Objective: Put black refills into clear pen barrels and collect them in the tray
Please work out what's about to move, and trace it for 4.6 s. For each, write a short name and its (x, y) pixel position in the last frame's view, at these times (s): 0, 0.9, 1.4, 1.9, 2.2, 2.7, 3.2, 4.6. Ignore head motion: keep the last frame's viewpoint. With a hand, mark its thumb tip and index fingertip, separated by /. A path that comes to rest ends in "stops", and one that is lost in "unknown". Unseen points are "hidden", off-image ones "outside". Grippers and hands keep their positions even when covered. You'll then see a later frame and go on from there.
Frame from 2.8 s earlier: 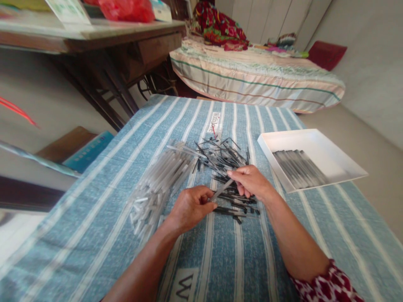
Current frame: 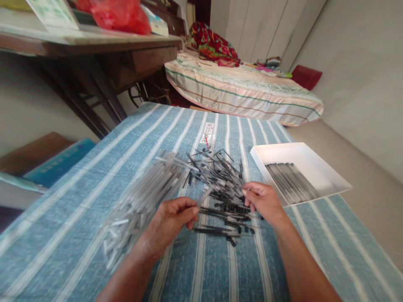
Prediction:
clear pen barrel: (201, 202) (201, 203) (202, 205) (211, 211) (211, 212) (212, 213) (212, 218) (210, 212)
left hand: (201, 209)/(200, 215) (201, 208)/(199, 215) (202, 211)/(201, 217) (210, 221)/(208, 230) (209, 221)/(207, 229) (209, 222)/(208, 230) (209, 226)/(207, 230) (207, 220)/(204, 227)
right hand: (242, 192)/(240, 192) (243, 179)/(241, 180) (242, 177)/(240, 179) (229, 199)/(225, 198) (229, 199)/(225, 199) (226, 202)/(222, 203) (226, 206)/(230, 218) (252, 213)/(247, 215)

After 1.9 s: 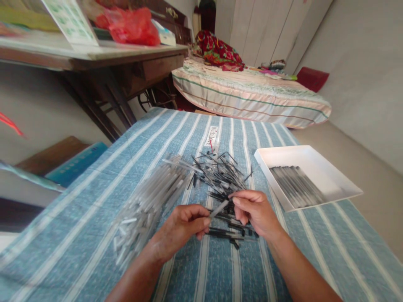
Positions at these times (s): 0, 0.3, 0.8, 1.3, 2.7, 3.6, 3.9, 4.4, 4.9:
right hand: (232, 200)/(228, 200) (232, 200)/(228, 201) (229, 203)/(226, 205) (229, 208)/(234, 219) (255, 216)/(251, 217) (238, 206)/(234, 209) (236, 207)/(233, 211) (235, 206)/(234, 212) (257, 207)/(258, 209)

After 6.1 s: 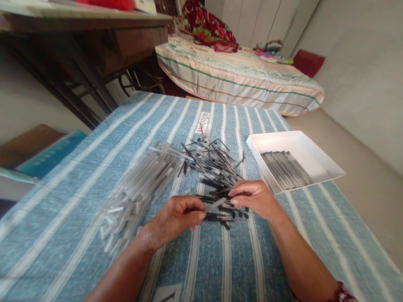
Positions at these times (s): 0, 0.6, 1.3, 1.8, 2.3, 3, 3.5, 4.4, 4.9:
clear pen barrel: (212, 206) (213, 208) (212, 211) (212, 212) (212, 211) (211, 211) (210, 210) (204, 198) (202, 198)
left hand: (207, 215)/(204, 221) (207, 217)/(205, 222) (207, 219)/(204, 225) (206, 220)/(204, 227) (207, 220)/(202, 226) (205, 220)/(203, 221) (205, 221)/(202, 224) (202, 208)/(197, 213) (200, 206)/(197, 211)
right hand: (231, 203)/(230, 198) (229, 205)/(226, 201) (228, 208)/(225, 205) (226, 206)/(226, 204) (224, 206)/(227, 208) (222, 200)/(228, 211) (224, 198)/(230, 211) (254, 194)/(252, 196) (248, 217)/(246, 218)

